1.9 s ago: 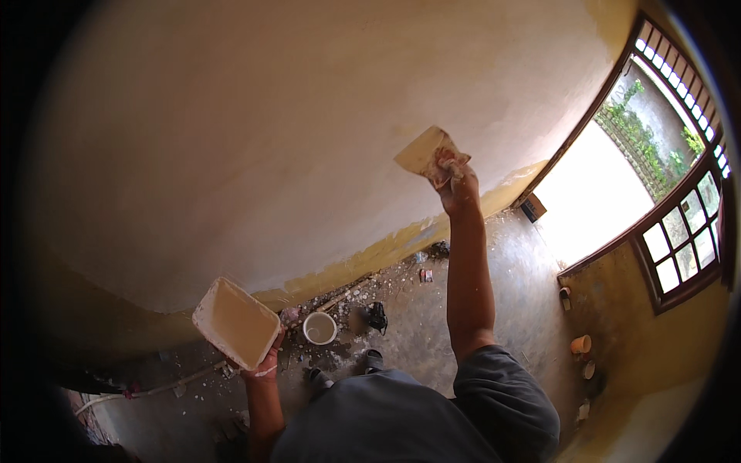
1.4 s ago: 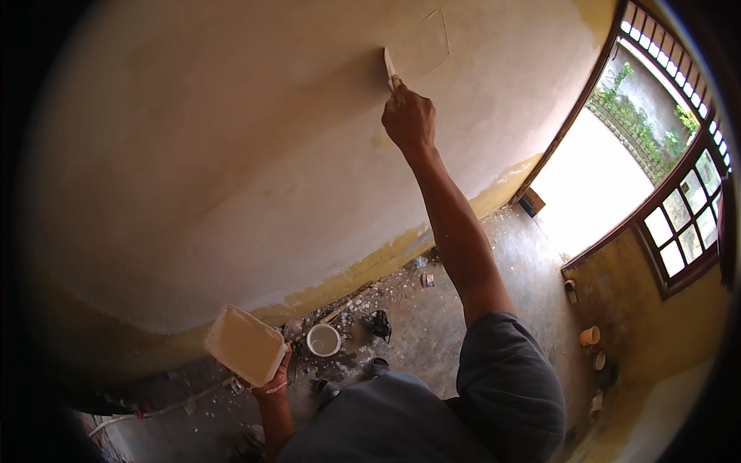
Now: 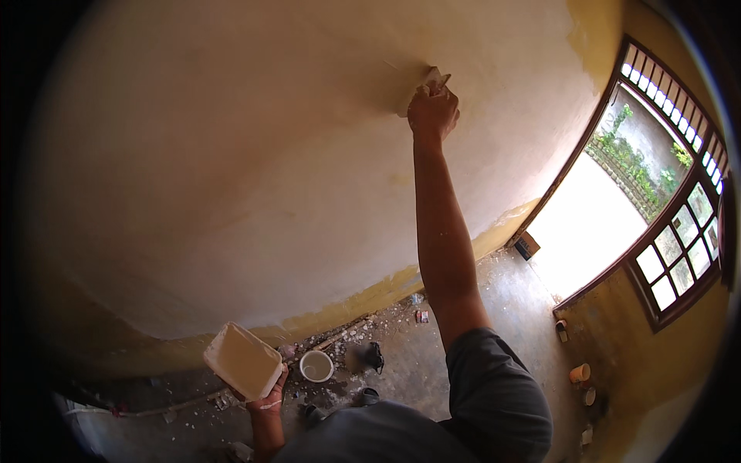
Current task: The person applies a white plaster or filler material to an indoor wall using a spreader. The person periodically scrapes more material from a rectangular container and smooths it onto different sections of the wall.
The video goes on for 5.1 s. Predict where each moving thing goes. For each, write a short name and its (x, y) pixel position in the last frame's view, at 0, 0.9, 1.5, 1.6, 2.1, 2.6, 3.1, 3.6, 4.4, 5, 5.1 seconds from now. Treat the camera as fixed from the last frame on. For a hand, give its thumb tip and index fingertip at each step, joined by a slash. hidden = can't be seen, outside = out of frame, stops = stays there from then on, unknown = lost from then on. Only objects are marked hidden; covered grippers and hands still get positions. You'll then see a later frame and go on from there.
white rectangular plaster container: (244, 361) (231, 369) (230, 371) (231, 370) (269, 368) (297, 369) (284, 349) (305, 321) (344, 294) (288, 337) (279, 350)
plaster-covered red spreader: (428, 87) (430, 114) (271, 124) (309, 132) (429, 164) (355, 78) (399, 79) (313, 292) (375, 276) (380, 282) (376, 289)
left hand: (226, 375)/(246, 350) (215, 381)/(232, 356) (216, 386)/(231, 359) (216, 385)/(232, 358) (252, 389)/(263, 354) (279, 388)/(293, 352) (267, 364)/(284, 333) (283, 321)/(304, 298) (314, 295)/(336, 276) (276, 345)/(292, 326) (272, 359)/(283, 341)
right hand: (427, 92)/(429, 93) (428, 113)/(442, 114) (295, 132)/(296, 123) (321, 146)/(318, 130) (429, 168)/(433, 164) (346, 99)/(355, 94) (406, 101)/(397, 86) (316, 277)/(320, 260) (384, 261)/(382, 256) (387, 283)/(388, 278) (380, 290)/(381, 286)

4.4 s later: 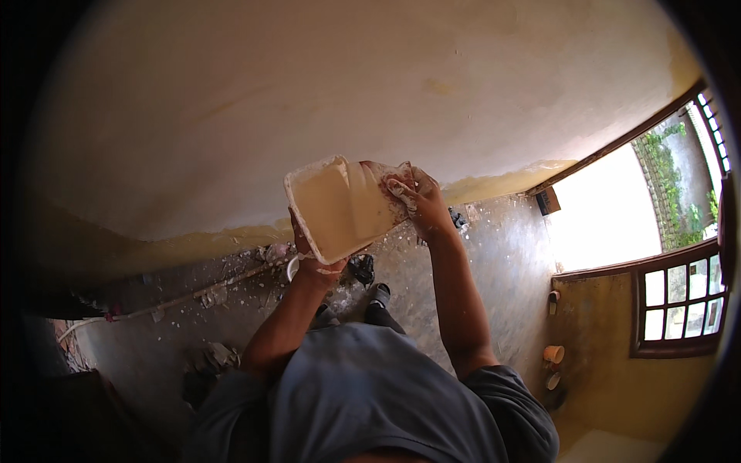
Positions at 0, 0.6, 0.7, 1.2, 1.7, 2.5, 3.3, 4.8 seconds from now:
white rectangular plaster container: (336, 211) (265, 252) (254, 266) (251, 289) (253, 297) (282, 297) (253, 305) (284, 301)
plaster-covered red spreader: (377, 197) (386, 197) (380, 202) (387, 181) (394, 204) (395, 206) (394, 189) (437, 150)
left hand: (300, 208)/(330, 188) (249, 263)/(272, 239) (243, 277)/(261, 254) (242, 299)/(255, 280) (246, 301)/(258, 285) (276, 303)/(288, 284) (246, 310)/(259, 292) (276, 307)/(288, 289)
right hand: (393, 181)/(391, 173) (394, 199)/(396, 194) (384, 204)/(387, 199) (388, 174)/(389, 173) (399, 204)/(402, 199) (398, 210)/(402, 205) (395, 196)/(403, 187) (443, 158)/(448, 154)

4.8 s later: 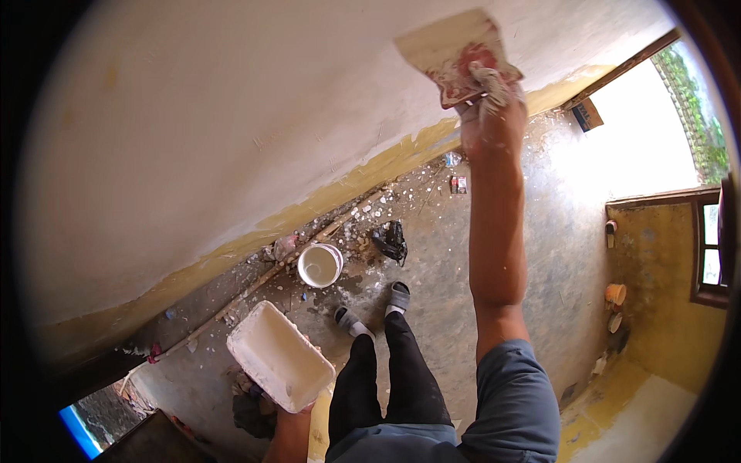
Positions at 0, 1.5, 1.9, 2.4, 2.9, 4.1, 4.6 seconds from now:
white rectangular plaster container: (280, 357) (258, 371) (254, 378) (255, 376) (255, 378) hidden hidden
plaster-covered red spreader: (460, 56) (279, 152) (357, 187) (281, 205) (310, 185) (314, 218) (319, 182)
left hand: (271, 371)/(282, 337) (256, 387)/(260, 354) (243, 388)/(253, 359) (240, 383)/(253, 358) (247, 391)/(256, 360) unknown
right hand: (477, 68)/(482, 60) (276, 187)/(280, 155) (362, 186)/(360, 190) (301, 211)/(303, 205) (320, 200)/(317, 199) (323, 217)/(324, 212) (330, 185)/(331, 182)

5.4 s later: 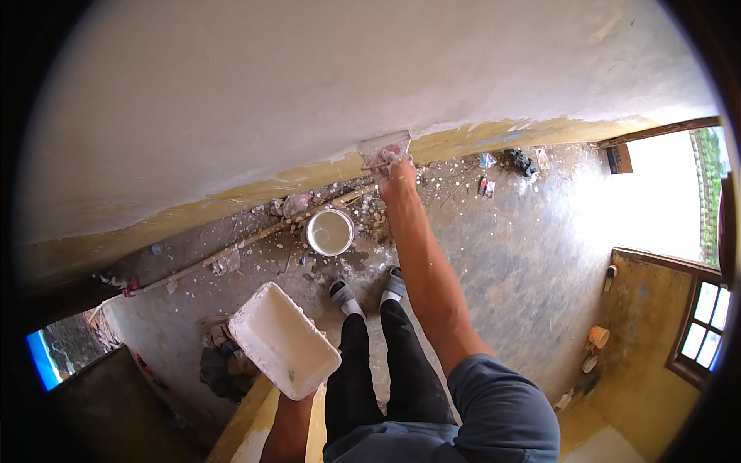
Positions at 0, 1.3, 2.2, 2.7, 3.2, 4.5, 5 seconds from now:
white rectangular plaster container: hidden hidden (267, 331) (312, 261) (317, 255) (279, 281) (264, 327)
plaster-covered red spreader: (386, 154) hidden (370, 159) (322, 243) (315, 244) (384, 184) (342, 138)

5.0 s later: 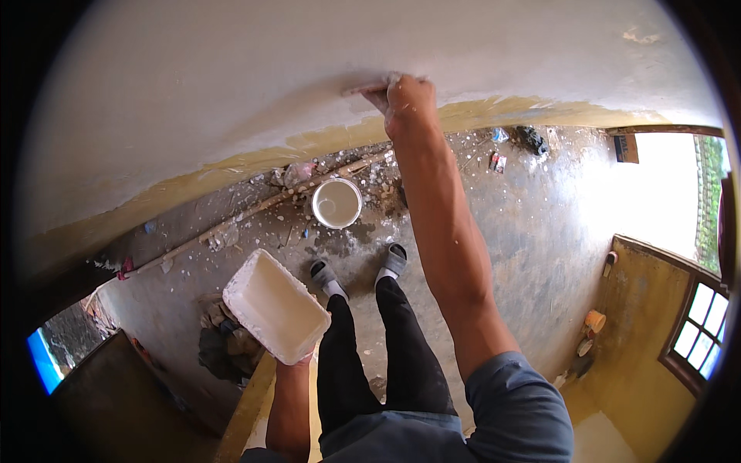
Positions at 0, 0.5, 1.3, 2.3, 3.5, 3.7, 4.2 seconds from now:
white rectangular plaster container: (276, 307) (255, 310) (250, 309) (254, 311) (246, 317) stops
plaster-covered red spreader: (373, 95) (407, 130) (441, 126) (451, 80) (368, 107) (374, 139) (356, 99)
left hand: (260, 314)/(277, 285) (244, 320)/(261, 290) (236, 320)/(256, 289) (243, 321)/(260, 294) (233, 328)/(249, 300) stops
right hand: (388, 80)/(385, 75) (414, 131)/(416, 127) (443, 120)/(446, 116) (457, 73)/(457, 69) (379, 117)/(396, 98) (382, 140)/(386, 133) (361, 95)/(373, 89)

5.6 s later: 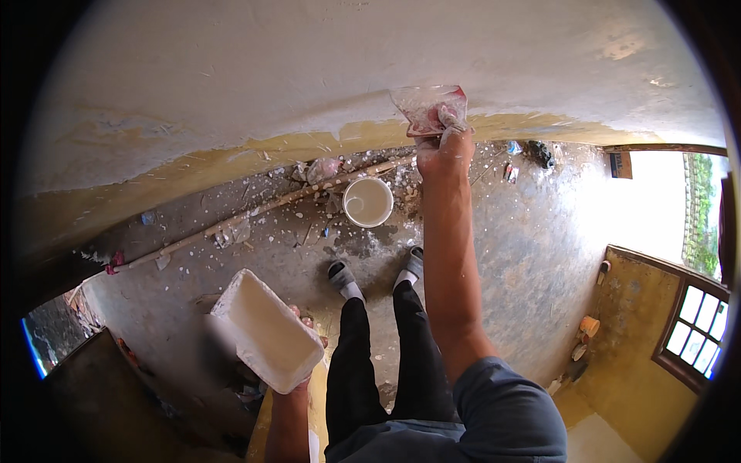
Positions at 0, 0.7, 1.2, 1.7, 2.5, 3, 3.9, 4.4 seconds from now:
white rectangular plaster container: (267, 331) (310, 276) (394, 203) (470, 198) (394, 212) (253, 272) (270, 293) (280, 304)
plaster-covered red spreader: (431, 110) (464, 245) (534, 184) (490, 185) (475, 184) (404, 142) (398, 124) (432, 125)
left hand: (254, 340)/(273, 309) (289, 272)/(317, 242) (363, 198)/(394, 178) (443, 183)/(474, 164) (369, 208)/(391, 184) (244, 286)/(256, 251) unknown
right hand: (444, 108)/(447, 103) (482, 254)/(485, 237) (549, 194)/(550, 180) (502, 211)/(509, 183) (491, 177)/(484, 162) (407, 144)/(409, 144) (408, 131)/(408, 125) (437, 132)/(443, 125)

